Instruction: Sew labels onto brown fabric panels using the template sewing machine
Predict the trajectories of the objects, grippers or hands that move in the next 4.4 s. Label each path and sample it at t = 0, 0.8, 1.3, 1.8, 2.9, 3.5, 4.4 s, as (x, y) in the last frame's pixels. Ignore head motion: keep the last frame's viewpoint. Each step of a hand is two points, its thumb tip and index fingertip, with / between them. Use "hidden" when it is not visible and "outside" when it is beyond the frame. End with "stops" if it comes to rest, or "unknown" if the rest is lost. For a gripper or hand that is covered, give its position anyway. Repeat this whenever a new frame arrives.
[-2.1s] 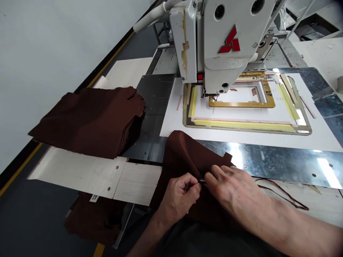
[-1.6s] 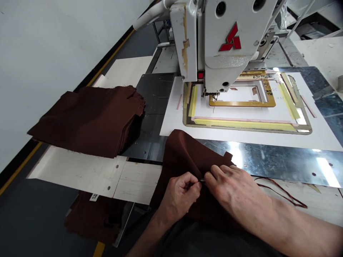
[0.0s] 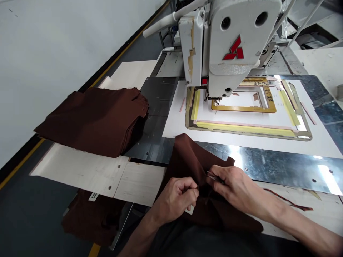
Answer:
metal thread snips: (215, 177) (209, 185) (213, 180) (222, 173) (207, 177) (215, 171) (219, 168)
left hand: (199, 190)/(195, 200) (200, 189)/(197, 197) (200, 191)/(196, 200) (195, 190)/(188, 204) (195, 188)/(196, 192) (196, 191)/(195, 196) (196, 182)/(188, 194)
right hand: (213, 183)/(218, 189) (219, 191)/(215, 193) (210, 184)/(214, 185) (212, 177)/(223, 186) (212, 178)/(212, 184) (207, 177)/(213, 174) (214, 175)/(218, 171)

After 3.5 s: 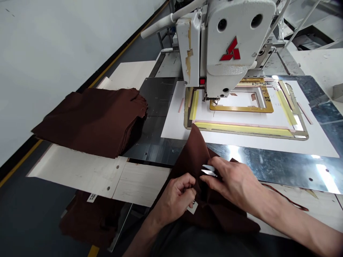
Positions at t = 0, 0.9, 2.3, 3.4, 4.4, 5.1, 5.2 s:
brown fabric panel with white label: (203, 184) (205, 186) (210, 193) (207, 188) (214, 198) (216, 192) (215, 192)
metal thread snips: (213, 171) (217, 168) (213, 174) (208, 183) (219, 179) (224, 167) (223, 175)
left hand: (194, 192)/(193, 196) (194, 183)/(186, 194) (201, 189)/(192, 200) (201, 188)/(191, 202) (202, 187)/(200, 201) stops
right hand: (205, 177)/(211, 174) (212, 175)/(216, 171) (204, 178)/(217, 182) (216, 189)/(217, 194) (206, 182)/(216, 192) (217, 174)/(221, 170) (220, 178)/(224, 177)

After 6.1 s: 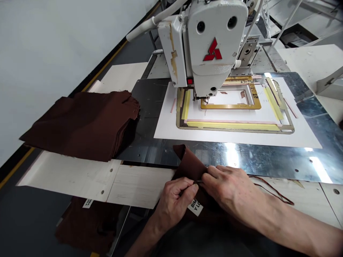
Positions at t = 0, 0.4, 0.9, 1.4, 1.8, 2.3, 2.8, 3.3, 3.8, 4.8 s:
brown fabric panel with white label: (203, 190) (201, 189) (207, 189) (205, 189) (201, 189) (195, 191) (185, 182) (188, 178) stops
metal thread snips: (203, 182) (203, 180) (220, 165) (220, 177) (222, 165) (220, 181) (216, 184) (221, 173) (215, 192) (223, 177)
left hand: (195, 186)/(193, 201) (196, 184)/(193, 201) (196, 190)/(191, 204) (188, 190)/(184, 207) (160, 178)/(166, 189) (183, 167)/(181, 182) (203, 190)/(200, 209) (201, 188)/(206, 200) (202, 189)/(206, 201) (203, 190)/(207, 202)
right hand: (209, 184)/(210, 191) (204, 181)/(208, 187) (209, 174)/(211, 158) (208, 186)/(226, 194) (213, 161)/(225, 173) (209, 184)/(216, 197) (202, 187)/(209, 198) (215, 179)/(219, 174) (223, 193)/(224, 200) (219, 184)/(220, 185)

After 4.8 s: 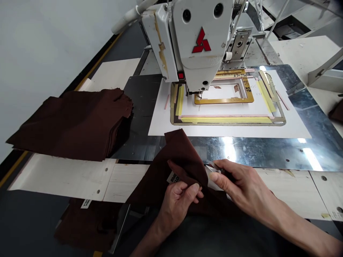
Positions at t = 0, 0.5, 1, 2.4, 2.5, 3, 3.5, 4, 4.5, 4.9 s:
brown fabric panel with white label: (181, 173) (183, 175) (182, 175) (181, 176) (181, 176) (187, 175) stops
metal thread snips: (215, 170) (213, 170) (209, 183) (210, 181) (210, 178) (213, 175) (211, 184) (209, 183) (209, 179) (212, 184)
left hand: (197, 184)/(201, 195) (189, 189)/(195, 200) (193, 188)/(199, 192) (198, 188)/(199, 195) (193, 186)/(197, 196) (187, 185)/(189, 198) (191, 185)/(195, 193) (193, 188)/(200, 188) (189, 191)/(192, 205) (201, 182)/(199, 201)
right hand: (211, 178)/(213, 178) (210, 170)/(217, 177) (218, 188)/(218, 193) (202, 185)/(205, 198) (205, 178)/(210, 188) (211, 180)/(217, 177) (220, 188)/(220, 194) (215, 185)/(217, 193) (203, 187)/(210, 194) (201, 190)/(207, 200)

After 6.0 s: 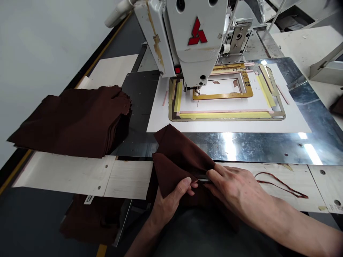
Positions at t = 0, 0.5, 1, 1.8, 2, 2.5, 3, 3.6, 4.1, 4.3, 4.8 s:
metal thread snips: (206, 180) (205, 179) (208, 180) (209, 169) (210, 174) (206, 182) (206, 180) (209, 174) (210, 173) (212, 165) (205, 186)
left hand: (189, 177)/(193, 192) (191, 178)/(194, 188) (189, 180)/(192, 194) (189, 183)/(194, 200) (192, 184)/(195, 198) (193, 184)/(195, 196) (193, 184)/(196, 197) (185, 186)/(190, 202) (191, 178)/(192, 195) (191, 177)/(196, 194) (191, 180)/(196, 196)
right hand: (214, 182)/(215, 187) (211, 181)/(213, 186) (202, 188)/(205, 183) (205, 174)/(208, 175) (208, 179)/(211, 175) (212, 181)/(212, 186) (211, 181)/(210, 187) (203, 174)/(212, 183) (202, 175)/(213, 182) (209, 170)/(212, 170) (210, 187)/(213, 193)

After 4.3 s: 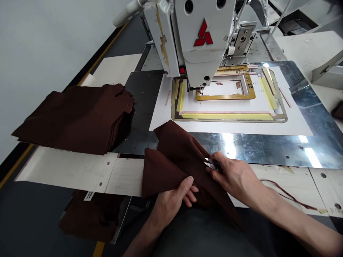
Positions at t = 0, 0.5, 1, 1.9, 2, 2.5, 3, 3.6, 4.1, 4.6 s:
metal thread snips: (214, 165) (206, 185) (208, 178) (214, 171) (213, 174) (212, 186) stops
left hand: (192, 176)/(197, 193) (192, 178)/(197, 195) (193, 180)/(197, 200) (185, 182)/(191, 198) (188, 182)/(192, 198) (189, 182)/(194, 200) stops
right hand: (210, 170)/(214, 170) (212, 186)/(214, 192) (207, 180)/(211, 185) (214, 177)/(216, 178) (212, 180)/(216, 178) (215, 191)/(220, 194) stops

